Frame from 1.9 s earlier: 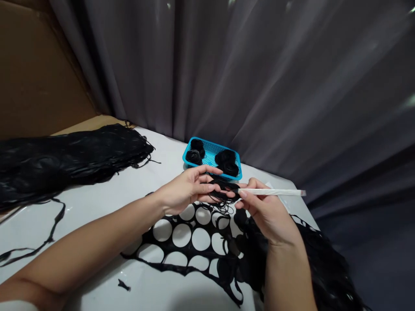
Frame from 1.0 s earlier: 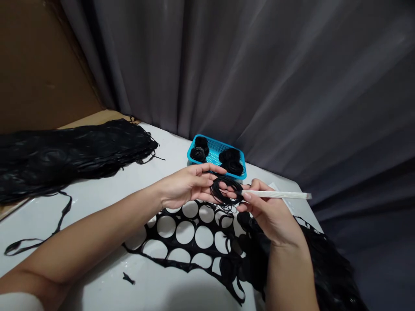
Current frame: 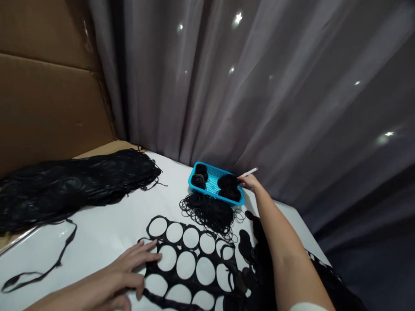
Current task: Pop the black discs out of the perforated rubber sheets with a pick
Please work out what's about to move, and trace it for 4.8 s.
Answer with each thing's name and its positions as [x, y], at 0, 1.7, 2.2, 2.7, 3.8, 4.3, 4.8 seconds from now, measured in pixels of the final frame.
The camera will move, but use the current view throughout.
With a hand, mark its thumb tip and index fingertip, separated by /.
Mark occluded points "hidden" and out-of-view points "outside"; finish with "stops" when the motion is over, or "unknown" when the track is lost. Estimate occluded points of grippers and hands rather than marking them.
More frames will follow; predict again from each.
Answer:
white pick tool: [248, 173] hidden outside outside [258, 301] outside [246, 253]
black rubber sheet with discs: hidden hidden [107, 176] [104, 149] outside [163, 279] [157, 273]

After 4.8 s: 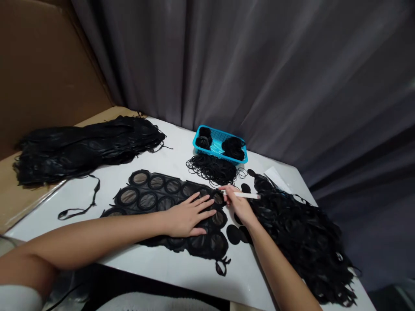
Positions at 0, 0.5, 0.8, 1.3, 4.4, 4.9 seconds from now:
white pick tool: [243, 195] [238, 195] [237, 196] hidden hidden [263, 223]
right hand: [227, 187]/[222, 192] [222, 195]/[225, 201] [222, 197]/[226, 202] [219, 202]/[217, 206] unknown

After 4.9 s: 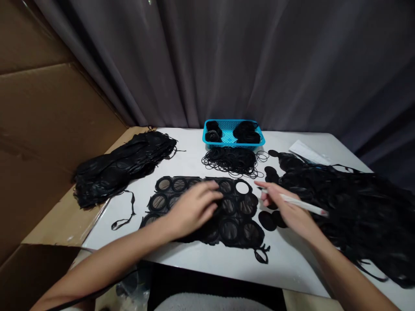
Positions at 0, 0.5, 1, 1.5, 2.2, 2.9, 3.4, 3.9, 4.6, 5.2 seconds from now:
white pick tool: [295, 202] [270, 222] [284, 211] [278, 220] [276, 213] [284, 214] [270, 210] [268, 207] [272, 204] [277, 236]
black rubber disc: [247, 206] [247, 206] [247, 206] [247, 206] [247, 206] [247, 206] [247, 206] [245, 206] [258, 197] hidden
left hand: [220, 212]/[224, 199] [237, 242]/[241, 215] [237, 242]/[242, 217] stops
right hand: [272, 185]/[259, 184] [255, 209]/[250, 208] [258, 204]/[266, 212] [258, 209]/[259, 215] [266, 201]/[261, 199] [283, 202]/[278, 204] [249, 207]/[255, 215] [249, 208]/[254, 214] [267, 199]/[264, 202] [257, 234]/[260, 244]

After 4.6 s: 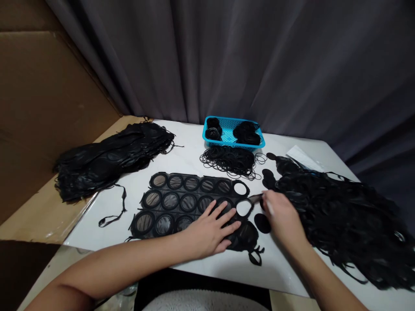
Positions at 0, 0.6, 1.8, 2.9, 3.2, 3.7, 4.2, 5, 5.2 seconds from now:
white pick tool: [269, 207] [274, 240] [272, 247] [249, 238] [247, 242] [277, 213] [245, 204] [229, 227] [231, 214]
left hand: [231, 244]/[241, 224] [231, 270]/[244, 247] [232, 271]/[245, 249] [212, 275]/[227, 251] [211, 274]/[227, 250] [213, 278]/[227, 252] [217, 244]/[221, 218] [214, 244]/[223, 218] [212, 246]/[222, 221]
right hand: [265, 203]/[261, 206] [253, 238]/[257, 247] [250, 242]/[252, 253] [231, 240]/[230, 248] [230, 241]/[227, 247] [258, 206]/[255, 207] [228, 207]/[225, 211] [226, 217]/[221, 221] [242, 192]/[239, 195]

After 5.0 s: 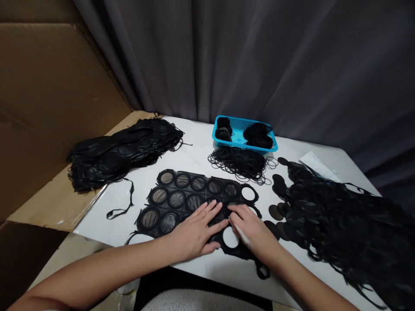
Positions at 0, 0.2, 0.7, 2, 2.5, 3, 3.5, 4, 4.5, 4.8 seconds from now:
white pick tool: [235, 230] [238, 217] [247, 189] hidden [338, 198] [288, 190] [228, 180] [228, 180] [227, 181] [217, 202]
left hand: [218, 245]/[229, 221] [216, 247]/[228, 223] [225, 226]/[229, 201] [221, 225]/[229, 202] [221, 227]/[229, 204] [209, 218]/[212, 196] stops
right hand: [233, 220]/[226, 223] [251, 195]/[247, 198] [232, 190]/[230, 193] [231, 196]/[225, 198] [298, 191]/[299, 200] [259, 187]/[258, 189] [214, 187]/[217, 191] [214, 187]/[218, 191] [214, 187]/[218, 192] [219, 189]/[213, 190]

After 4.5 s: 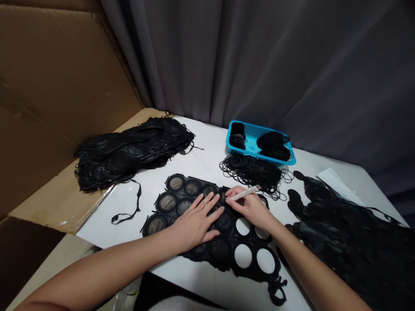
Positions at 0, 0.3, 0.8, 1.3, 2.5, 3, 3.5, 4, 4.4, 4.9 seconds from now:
white pick tool: [243, 194] [230, 215] [248, 221] [243, 220] [244, 223] [243, 223] [243, 242] [249, 256] [247, 256] [233, 307]
left hand: [219, 234]/[224, 209] [217, 233]/[224, 209] [211, 257]/[224, 233] stops
right hand: [228, 198]/[232, 204] [233, 201]/[225, 201] [230, 222]/[226, 225] [228, 225]/[229, 232] [228, 226]/[227, 232] [228, 226]/[227, 233] [238, 221]/[229, 220] [232, 250]/[225, 253] [227, 260]/[232, 271] [226, 267]/[217, 271]

